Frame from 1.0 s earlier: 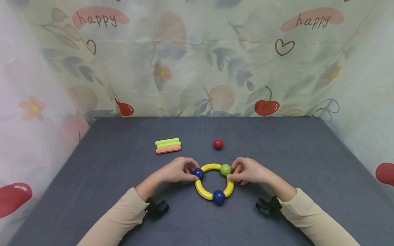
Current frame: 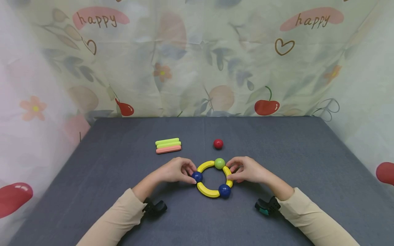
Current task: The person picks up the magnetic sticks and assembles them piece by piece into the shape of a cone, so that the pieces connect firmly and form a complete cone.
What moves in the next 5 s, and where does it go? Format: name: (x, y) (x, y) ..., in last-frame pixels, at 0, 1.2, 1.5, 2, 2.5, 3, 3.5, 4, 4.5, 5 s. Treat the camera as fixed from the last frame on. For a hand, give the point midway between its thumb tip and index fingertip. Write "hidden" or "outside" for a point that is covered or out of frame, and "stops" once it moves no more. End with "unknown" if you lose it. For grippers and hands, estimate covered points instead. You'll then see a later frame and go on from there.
pink magnetic stick: (169, 150) (169, 149) (169, 150) (171, 150) (181, 152) (194, 150) (211, 149) (218, 151) stops
left hand: (196, 175) (165, 147) (164, 150) (165, 153) (175, 149) (195, 142) (212, 143) (219, 144) stops

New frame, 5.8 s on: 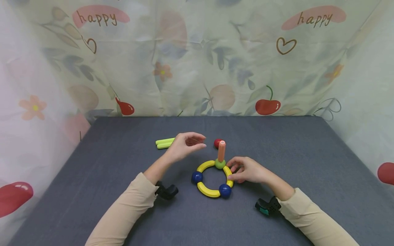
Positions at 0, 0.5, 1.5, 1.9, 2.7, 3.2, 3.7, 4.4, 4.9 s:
lime green magnetic stick: (165, 146) (168, 145) (172, 144) (172, 146) (174, 146) (182, 150) (190, 157) (194, 163) (196, 165)
left hand: (205, 142) (188, 137) (170, 142) (170, 148) (173, 147) (182, 151) (191, 159) (194, 164) (196, 166)

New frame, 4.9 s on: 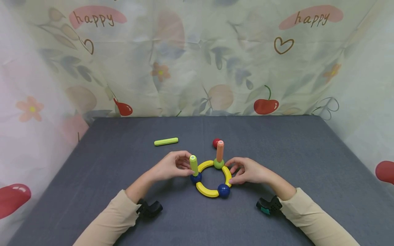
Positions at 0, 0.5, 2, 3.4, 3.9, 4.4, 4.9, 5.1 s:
pink magnetic stick: (220, 151) (220, 151) (220, 151) (229, 153) (230, 155) stops
lime green magnetic stick: (194, 165) (194, 165) (194, 166) (197, 156) (198, 152) stops
lime green magnetic stick: (166, 141) (166, 141) (166, 141) (166, 144) (168, 146) (173, 142) (186, 160) (195, 166)
left hand: (194, 166) (195, 167) (183, 157) (164, 145) (166, 147) (173, 145) (188, 164) (196, 170)
right hand: (226, 172) (226, 172) (219, 161) (224, 164) (225, 166) stops

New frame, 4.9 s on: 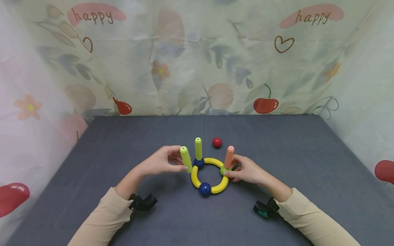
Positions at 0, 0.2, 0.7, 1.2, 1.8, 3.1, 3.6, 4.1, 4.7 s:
yellow magnetic ring with balls: (210, 176) (210, 176) (210, 175) (210, 175) (210, 175) (211, 178) (211, 177) (209, 177) (192, 170)
pink magnetic stick: (229, 157) (229, 157) (229, 157) (229, 157) (229, 157) (227, 156) (227, 156) (224, 155) (205, 147)
lime green magnetic stick: (198, 149) (198, 149) (198, 149) (198, 149) (198, 149) (196, 154) (195, 154) (193, 155) (175, 149)
lime green magnetic stick: (186, 159) (195, 165) (203, 174) (204, 177) (206, 178) (211, 182) (211, 182) (211, 182) (191, 173)
left hand: (188, 163) (196, 169) (203, 177) (204, 180) (206, 180) (200, 177) (196, 165) (195, 167) (179, 160)
right hand: (224, 168) (224, 168) (224, 167) (224, 167) (223, 168) (222, 167) (221, 167) (220, 167) (224, 148)

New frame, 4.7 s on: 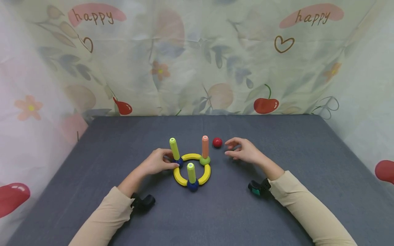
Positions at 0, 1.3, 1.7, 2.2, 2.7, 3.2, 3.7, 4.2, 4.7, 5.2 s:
yellow magnetic ring with balls: (192, 170) (189, 166) (199, 168) (207, 171) stops
pink magnetic stick: (205, 147) (200, 142) (212, 146) (220, 148) (220, 149) (219, 151) (217, 153) stops
lime green magnetic stick: (175, 149) (172, 145) (182, 148) (190, 150) (191, 149) (197, 150) (201, 153) stops
lime green magnetic stick: (191, 173) (188, 167) (200, 171) (209, 174) (211, 175) (211, 175) (211, 175) (211, 175) (212, 175) (211, 169)
red magnetic ball: (217, 142) (220, 136) (221, 127) (221, 133) (221, 135) (216, 138) (211, 141) stops
left hand: (179, 160) (176, 156) (185, 159) (193, 161) (194, 158) (198, 157) (200, 158) (200, 157) (208, 167) (211, 165)
right hand: (224, 148) (218, 135) (219, 127) (219, 133) (219, 135) (215, 138) (210, 141) stops

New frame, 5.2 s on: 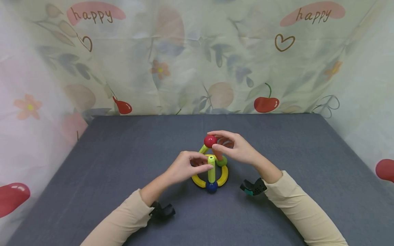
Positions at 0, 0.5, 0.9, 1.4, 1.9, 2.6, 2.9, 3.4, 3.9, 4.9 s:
lime green magnetic stick: (203, 150) (203, 150) (203, 150) (203, 150) (202, 155) (202, 156) (200, 157) (201, 158) (203, 156) hidden
lime green magnetic stick: (211, 169) (211, 166) (211, 166) (211, 167) (211, 167) (211, 167) (213, 166) (217, 158) (218, 155) hidden
left hand: (211, 165) (211, 160) (211, 160) (211, 161) (201, 154) (199, 156) (198, 158) stops
right hand: (210, 141) (210, 142) (211, 144) (211, 146) (211, 148) (212, 156) (212, 155) (214, 151) (215, 151) unknown

